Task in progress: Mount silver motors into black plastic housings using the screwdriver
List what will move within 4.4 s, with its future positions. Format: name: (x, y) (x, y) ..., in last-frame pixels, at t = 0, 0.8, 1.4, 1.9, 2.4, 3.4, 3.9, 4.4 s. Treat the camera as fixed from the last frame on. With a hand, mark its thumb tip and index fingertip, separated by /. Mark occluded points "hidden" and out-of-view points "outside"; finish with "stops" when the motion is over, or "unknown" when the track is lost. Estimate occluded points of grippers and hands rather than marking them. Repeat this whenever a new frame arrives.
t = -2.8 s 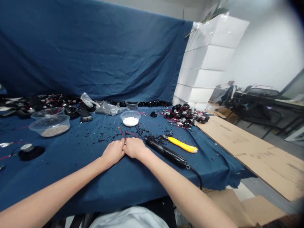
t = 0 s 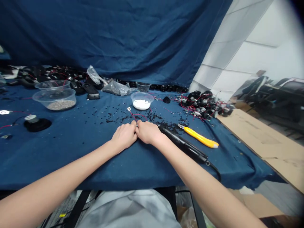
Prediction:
small silver motor with red and black wires: (137, 125) (168, 116) (210, 102) (202, 105) (226, 106) hidden hidden (144, 140)
left hand: (138, 130)/(134, 127) (138, 118)/(136, 114) (170, 98)/(169, 94) (169, 95)/(167, 92) (182, 101)/(179, 102) (131, 117)/(128, 120) (129, 117)/(128, 119) (128, 113)/(127, 114)
right hand: (133, 127)/(137, 126) (171, 108)/(165, 122) (213, 100)/(205, 107) (203, 103)/(194, 107) (235, 102)/(210, 108) unknown

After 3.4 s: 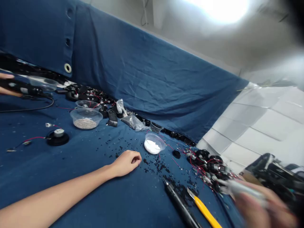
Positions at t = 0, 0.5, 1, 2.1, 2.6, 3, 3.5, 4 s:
small silver motor with red and black wires: hidden hidden (152, 203) (284, 226) (241, 219) outside (160, 192) (151, 192)
round black plastic housing: (176, 154) (176, 154) (176, 154) (176, 154) (178, 150) (165, 164) (138, 198) (137, 198)
left hand: (143, 163)/(139, 165) (141, 162)/(138, 162) (141, 157)/(138, 156) (178, 162)/(178, 155) (184, 153)/(180, 148) (172, 172)/(173, 155) (136, 203)/(149, 176) (136, 207)/(146, 178)

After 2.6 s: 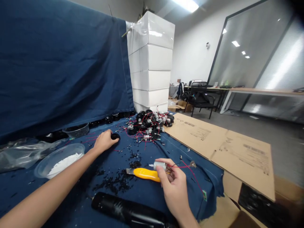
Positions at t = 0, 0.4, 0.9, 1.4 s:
small silver motor with red and black wires: (160, 166) outside outside outside
round black plastic housing: (115, 137) (81, 184) outside outside
left hand: (118, 137)/(114, 134) (79, 197)/(77, 169) outside outside
right hand: (158, 166)/(156, 163) outside/(123, 218) outside outside

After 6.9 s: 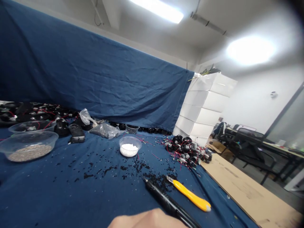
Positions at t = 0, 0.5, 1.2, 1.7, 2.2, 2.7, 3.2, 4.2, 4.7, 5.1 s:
round black plastic housing: hidden (112, 225) (115, 215) (112, 202) stops

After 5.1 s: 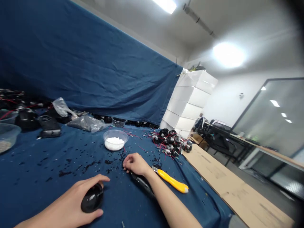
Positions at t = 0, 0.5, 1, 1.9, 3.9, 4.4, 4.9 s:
round black plastic housing: (93, 200) (93, 199) (93, 200) (93, 199) (98, 209) (98, 220) (99, 223)

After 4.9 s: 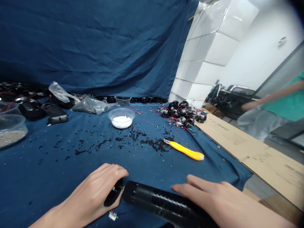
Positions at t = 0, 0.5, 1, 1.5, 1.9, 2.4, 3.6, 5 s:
round black plastic housing: (114, 193) (110, 175) (99, 165) (103, 167) stops
black electric screwdriver: hidden (162, 184) (150, 177) stops
left hand: (118, 184)/(129, 178) (111, 174)/(123, 158) (107, 166)/(112, 148) (110, 168)/(116, 152) (109, 168)/(116, 152) (107, 172)/(115, 154) (109, 173)/(116, 153) (109, 173)/(116, 153)

